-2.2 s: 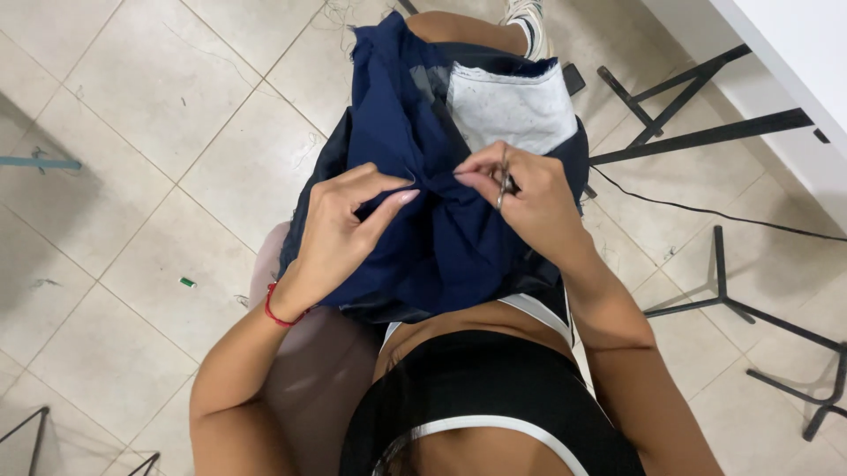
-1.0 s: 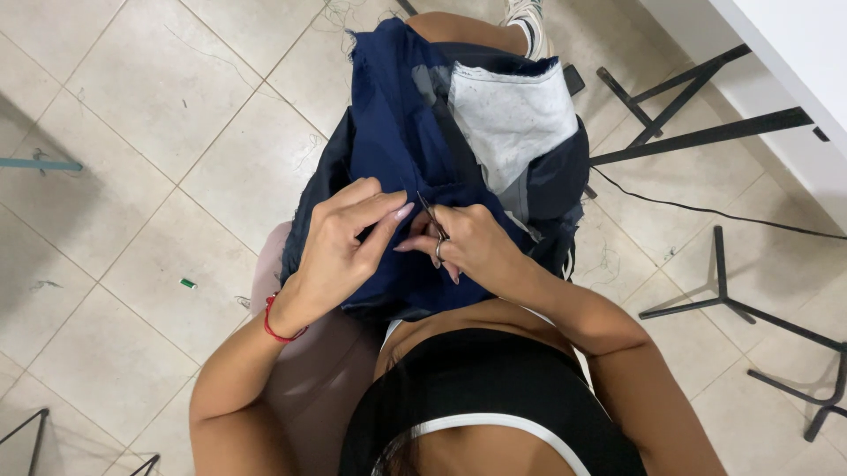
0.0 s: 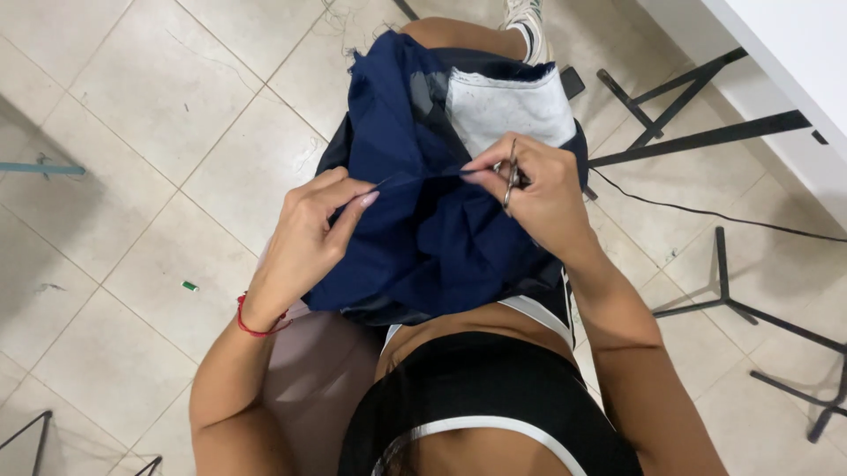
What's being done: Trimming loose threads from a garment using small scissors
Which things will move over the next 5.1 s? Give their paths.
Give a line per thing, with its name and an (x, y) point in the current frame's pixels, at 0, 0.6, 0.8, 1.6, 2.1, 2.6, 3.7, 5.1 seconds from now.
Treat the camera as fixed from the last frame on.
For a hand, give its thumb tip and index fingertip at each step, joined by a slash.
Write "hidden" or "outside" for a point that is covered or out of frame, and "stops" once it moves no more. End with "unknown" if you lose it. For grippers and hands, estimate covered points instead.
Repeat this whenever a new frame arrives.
small metal scissors: (511, 175) (505, 180) (485, 275) (443, 232) (442, 235) (446, 227) (486, 207) (450, 245)
left hand: (371, 194)/(380, 197) (411, 196)/(424, 189) (405, 195)/(419, 188) (400, 207)/(420, 194) (396, 208)/(419, 192) (398, 213)/(422, 199) (419, 201)/(416, 191) (406, 205)/(414, 201)
right hand: (461, 174)/(466, 169) (463, 174)/(468, 166) (429, 271)/(440, 262) (402, 253)/(434, 243) (408, 261)/(417, 239) (416, 236)/(435, 247) (437, 191)/(433, 189) (419, 281)/(425, 253)

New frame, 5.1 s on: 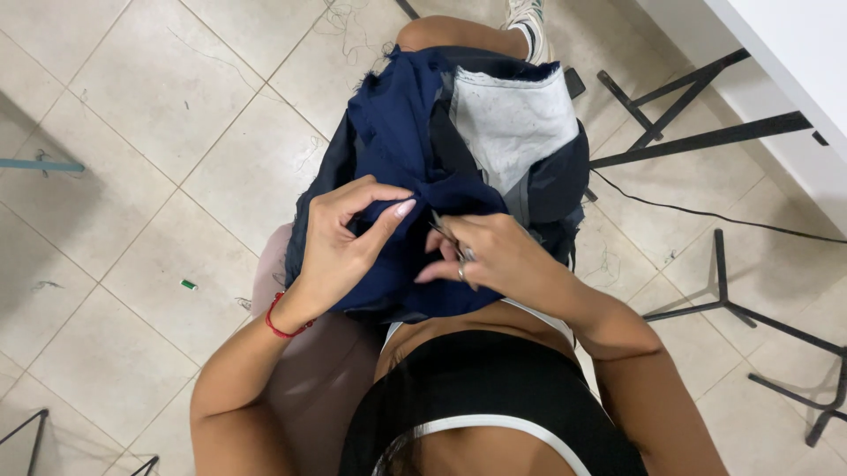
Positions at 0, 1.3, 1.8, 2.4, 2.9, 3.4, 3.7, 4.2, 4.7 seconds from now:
small metal scissors: (453, 242) (486, 212) (495, 270) (438, 233) (439, 232) (475, 207) (503, 170) (503, 256) (506, 209)
left hand: (410, 202)/(418, 197) (422, 219)/(413, 198) (403, 210)/(415, 199) (395, 209)/(414, 206) (396, 213)/(412, 208) (406, 210)/(423, 202) (393, 200)/(411, 195) (374, 115)/(386, 139) (389, 117)/(418, 93)
right hand: (422, 278)/(428, 250) (443, 204)/(438, 201) (434, 270)/(445, 257) (401, 249)/(432, 237) (407, 249)/(440, 254) (423, 212)/(437, 188) (456, 164)/(468, 161) (454, 263)/(470, 255) (465, 209)/(469, 205)

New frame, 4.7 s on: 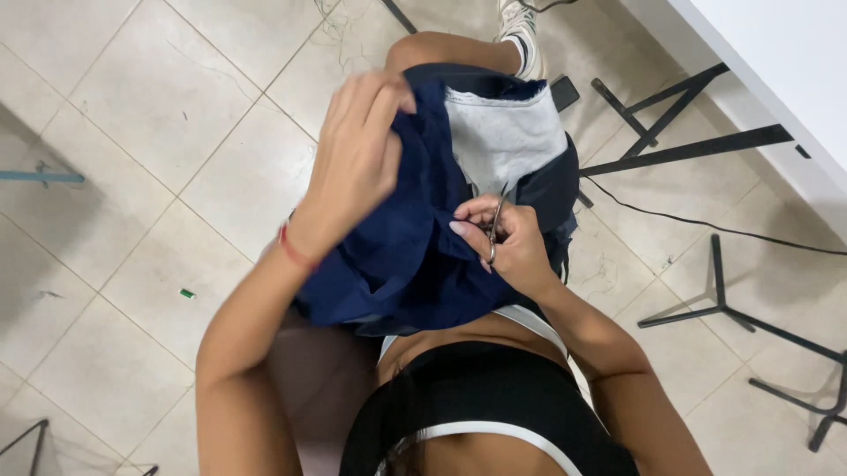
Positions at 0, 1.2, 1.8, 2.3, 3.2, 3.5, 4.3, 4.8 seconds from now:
navy blue and gray garment: (434, 201) (421, 214) (421, 213) (421, 212) (430, 211) (423, 207) stops
small metal scissors: (495, 225) (432, 246) (436, 245) (440, 247) (477, 192) (472, 218) (434, 240) (438, 236)
left hand: (376, 139)/(403, 115) (395, 223)/(419, 225) (394, 226)/(418, 219) (399, 230)/(423, 223) (376, 212)/(398, 209) (411, 223)/(406, 208) (393, 220)/(411, 220) (397, 225)/(411, 217)
right hand: (454, 226)/(459, 221) (401, 268)/(434, 253) (398, 266)/(427, 250) (407, 261)/(444, 269) (434, 190)/(448, 188) (424, 217)/(433, 209) (401, 268)/(433, 249) (412, 255)/(431, 254)

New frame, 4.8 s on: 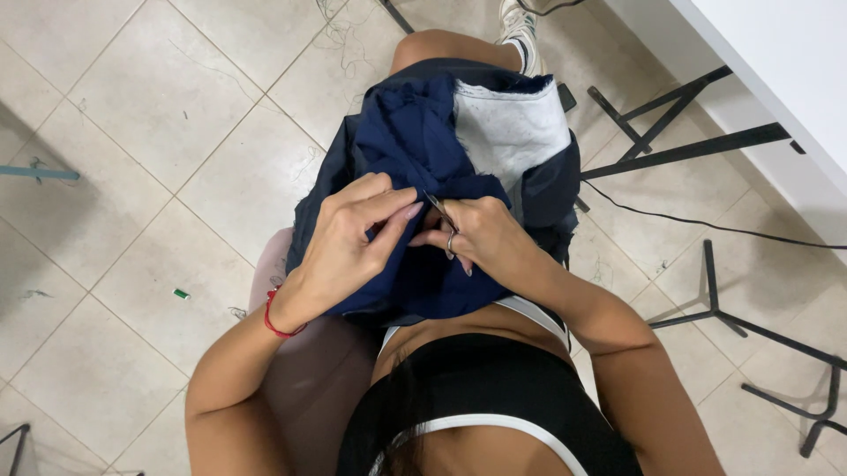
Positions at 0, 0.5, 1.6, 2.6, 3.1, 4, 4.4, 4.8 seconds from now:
navy blue and gray garment: (434, 189) (438, 190) (438, 186) (439, 189) (437, 193) (443, 195) (445, 181) (438, 172)
small metal scissors: (446, 222) (471, 194) (519, 223) (459, 224) (474, 212) (505, 279) (565, 270) (507, 211)
left hand: (410, 206)/(423, 199) (414, 206)/(427, 194) (421, 194)/(418, 197) (421, 199)/(422, 207) (417, 198)/(421, 200) (398, 140)/(416, 140) (405, 68)/(395, 92) (428, 54)/(439, 33)
right hand: (420, 241)/(439, 241) (424, 194)/(439, 178) (453, 214)/(477, 214) (429, 230)/(461, 242) (419, 216)/(434, 165) (463, 285)/(455, 285) (518, 294)/(507, 296) (469, 210)/(477, 208)

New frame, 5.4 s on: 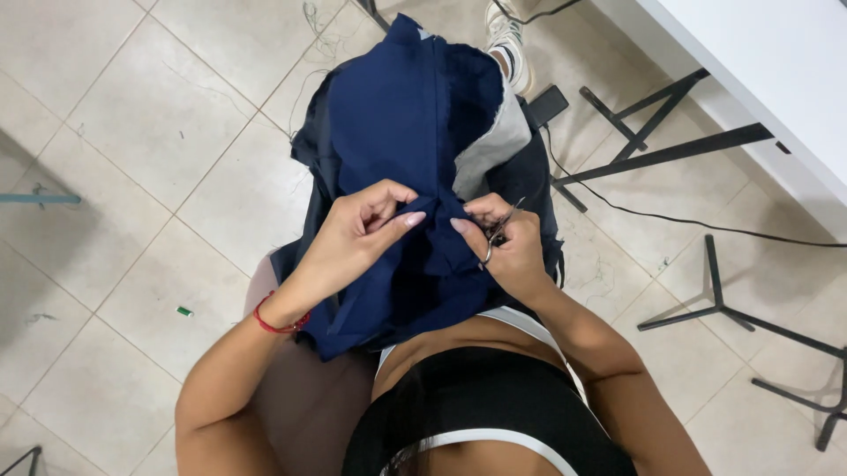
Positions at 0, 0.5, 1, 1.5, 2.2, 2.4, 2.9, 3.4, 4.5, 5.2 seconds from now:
small metal scissors: (498, 231) (491, 293) (440, 244) (442, 244) (464, 249) (481, 215) (421, 262) (364, 297) (365, 308) (404, 327)
left hand: (416, 219)/(420, 207) (407, 210)/(431, 196) (401, 214)/(424, 202) (402, 219)/(426, 207) (408, 224)/(430, 212) (400, 214)/(423, 205) (339, 212)/(343, 207) (322, 220)/(327, 200) (337, 98)/(333, 116) (299, 73)/(311, 91)
right hand: (453, 220)/(461, 217) (434, 309)/(441, 281) (401, 266)/(419, 246) (403, 265)/(418, 252) (423, 251)/(423, 245) (427, 220)/(455, 187) (380, 248)/(377, 243) (351, 275)/(328, 265) (351, 296)/(336, 273) (383, 324)/(392, 319)

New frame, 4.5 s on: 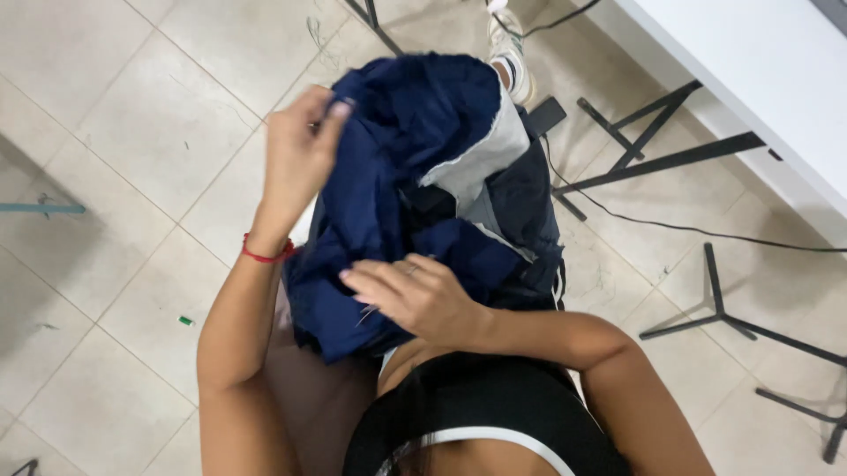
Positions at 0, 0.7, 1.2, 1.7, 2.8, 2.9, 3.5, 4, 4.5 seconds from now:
navy blue and gray garment: (421, 201) (417, 201) (415, 204) (414, 202) (421, 206) (424, 199) (402, 210) (404, 215) (398, 203)
small metal scissors: (371, 308) (409, 327) (408, 325) (418, 322) (468, 171) (471, 169) (464, 167) (458, 178) (441, 268)
left hand: (344, 104)/(341, 122) (309, 80)/(320, 97) (314, 83)/(322, 110) (314, 84)/(320, 111) (408, 197)/(422, 157) (414, 218)/(432, 189) unknown
right hand: (357, 296)/(343, 274) (388, 325)/(397, 320) (389, 326)/(398, 322) (395, 322)/(405, 315) (431, 171)/(440, 150) (433, 171)/(443, 147) (428, 166)/(444, 138) (417, 183)/(428, 143) (408, 305)/(405, 242)

